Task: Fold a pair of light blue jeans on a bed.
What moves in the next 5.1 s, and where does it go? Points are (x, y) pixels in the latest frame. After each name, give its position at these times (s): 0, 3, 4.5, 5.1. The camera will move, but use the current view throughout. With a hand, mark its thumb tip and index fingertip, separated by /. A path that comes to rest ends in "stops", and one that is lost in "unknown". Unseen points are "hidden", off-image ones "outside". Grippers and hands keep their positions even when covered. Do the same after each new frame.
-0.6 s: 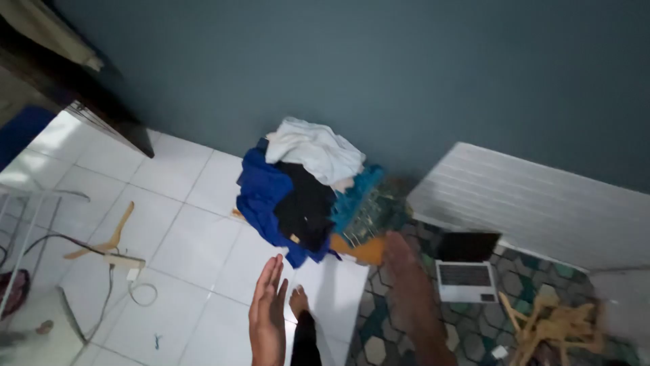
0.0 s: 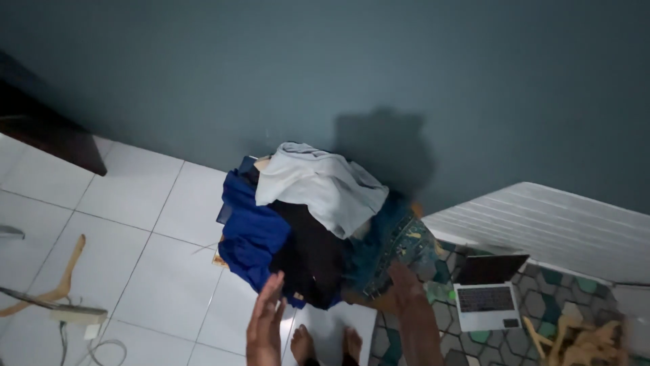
light blue jeans: (323, 186) (321, 276) (375, 187) (329, 251)
left hand: (268, 299)/(272, 280) outside/(283, 353) (213, 238)/(279, 204) outside
right hand: (420, 279)/(404, 267) (352, 330)/(341, 307) (506, 214)/(509, 166) (417, 221)/(403, 178)

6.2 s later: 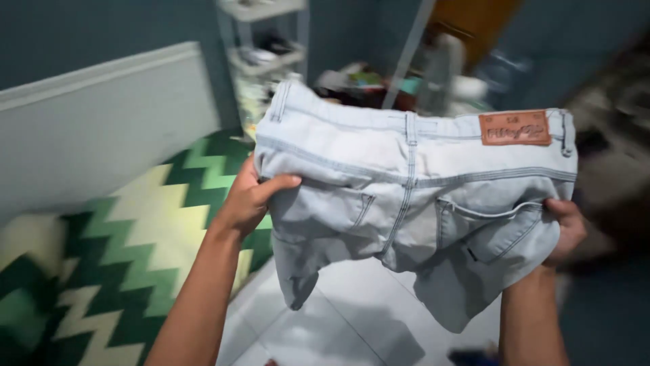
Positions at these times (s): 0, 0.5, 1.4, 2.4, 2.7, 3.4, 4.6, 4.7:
light blue jeans: (411, 203) (324, 178) (243, 194) (263, 188) (273, 218) (278, 207) (244, 178) (254, 178)
left hand: (298, 180)/(298, 148) (148, 159)/(165, 154) (166, 164)/(179, 170) (164, 114)/(158, 112) (193, 120)/(192, 116) (145, 170)/(155, 170) (118, 120)/(109, 117) (129, 115)/(126, 113)
right hand: (558, 202)/(542, 161) (377, 126)/(364, 106) (261, 128)/(257, 137) (240, 142)/(234, 135) (233, 148)/(226, 145) (285, 128)/(283, 123) (263, 91)/(261, 87) (275, 90)/(277, 85)

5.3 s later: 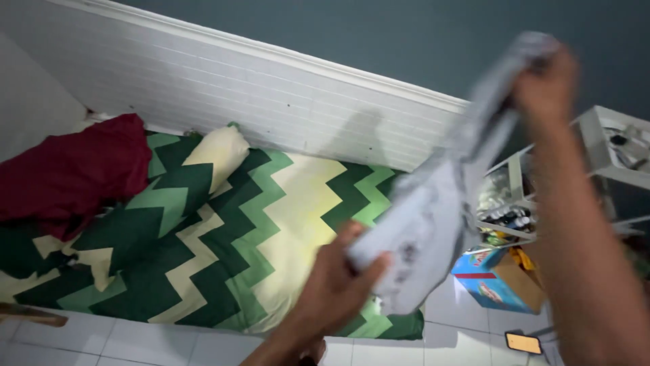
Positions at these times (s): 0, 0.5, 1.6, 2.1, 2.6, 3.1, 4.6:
light blue jeans: (442, 208) (306, 230) stops
left hand: (381, 261)/(369, 245) (209, 308)/(191, 309) (264, 295)/(273, 283) (281, 301)/(291, 279) outside/(289, 361) outside outside
right hand: (513, 64)/(512, 60) (237, 287)/(239, 261) (380, 306)/(376, 294) (380, 322)/(376, 296) outside outside outside

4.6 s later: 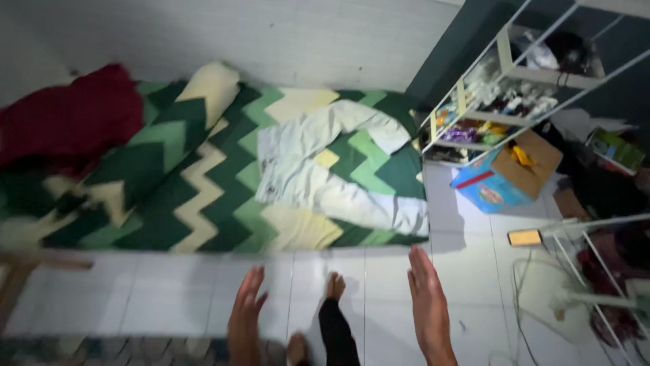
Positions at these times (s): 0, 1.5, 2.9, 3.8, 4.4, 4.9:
light blue jeans: (311, 159) (312, 165) (295, 170) (301, 158) (301, 172) (301, 172)
left hand: (246, 295)/(249, 274) (267, 185)/(257, 186) (252, 177)/(247, 175) (287, 168)/(288, 160) (255, 199)/(243, 189) (224, 216)/(218, 223)
right hand: (432, 276)/(419, 251) (420, 222)/(435, 225) (418, 184)/(421, 185) (423, 135)/(424, 130) (419, 212)/(423, 206) (437, 223)/(442, 218)

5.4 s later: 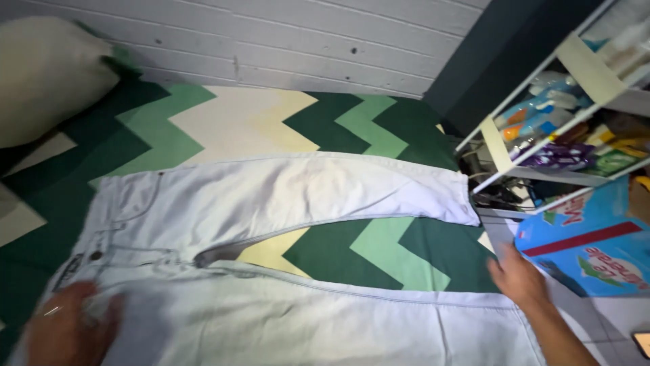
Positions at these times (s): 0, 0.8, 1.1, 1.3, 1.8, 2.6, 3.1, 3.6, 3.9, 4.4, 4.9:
light blue jeans: (249, 234) (254, 250) stops
left hand: (115, 304)/(94, 302) (198, 277)/(196, 263) (212, 284)/(206, 245) (230, 277)/(230, 241) (204, 293)/(203, 258) (225, 308)/(227, 271) (298, 334)/(299, 298) (204, 309)/(199, 274) (251, 317)/(238, 287) (137, 327)/(132, 291) (101, 278)/(77, 263)
right hand: (493, 262)/(504, 246) (498, 228)/(503, 226) (483, 233)/(485, 220) (440, 230)/(445, 214) (444, 242)/(469, 230) (323, 328)/(339, 289) (314, 337)/(325, 296) (468, 331)/(480, 302) (412, 318)/(433, 289) (386, 315)/(398, 282) (270, 330)/(275, 288)

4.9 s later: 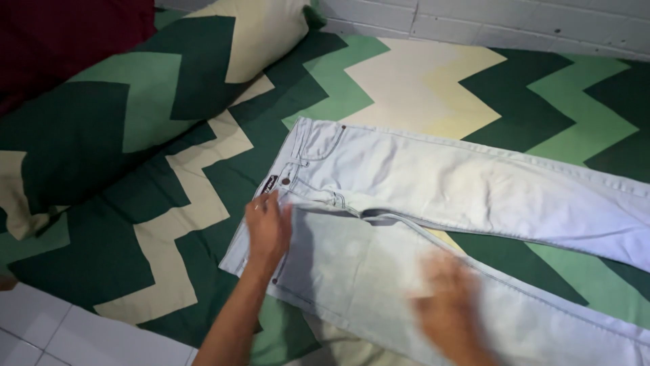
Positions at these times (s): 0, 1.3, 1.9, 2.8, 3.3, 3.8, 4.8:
light blue jeans: (401, 208) (406, 215) (395, 228) (398, 237) (419, 225) stops
left hand: (287, 206)/(273, 189) (370, 219)/(370, 202) (385, 171)/(382, 146) (382, 174)/(381, 150) (401, 219)/(403, 213) (493, 191)/(500, 167) (373, 161)/(368, 135)
right hand: (417, 297)/(431, 260) (458, 231)/(455, 218) (430, 188)/(438, 163) outside outside (642, 223)/outside (623, 229)/outside

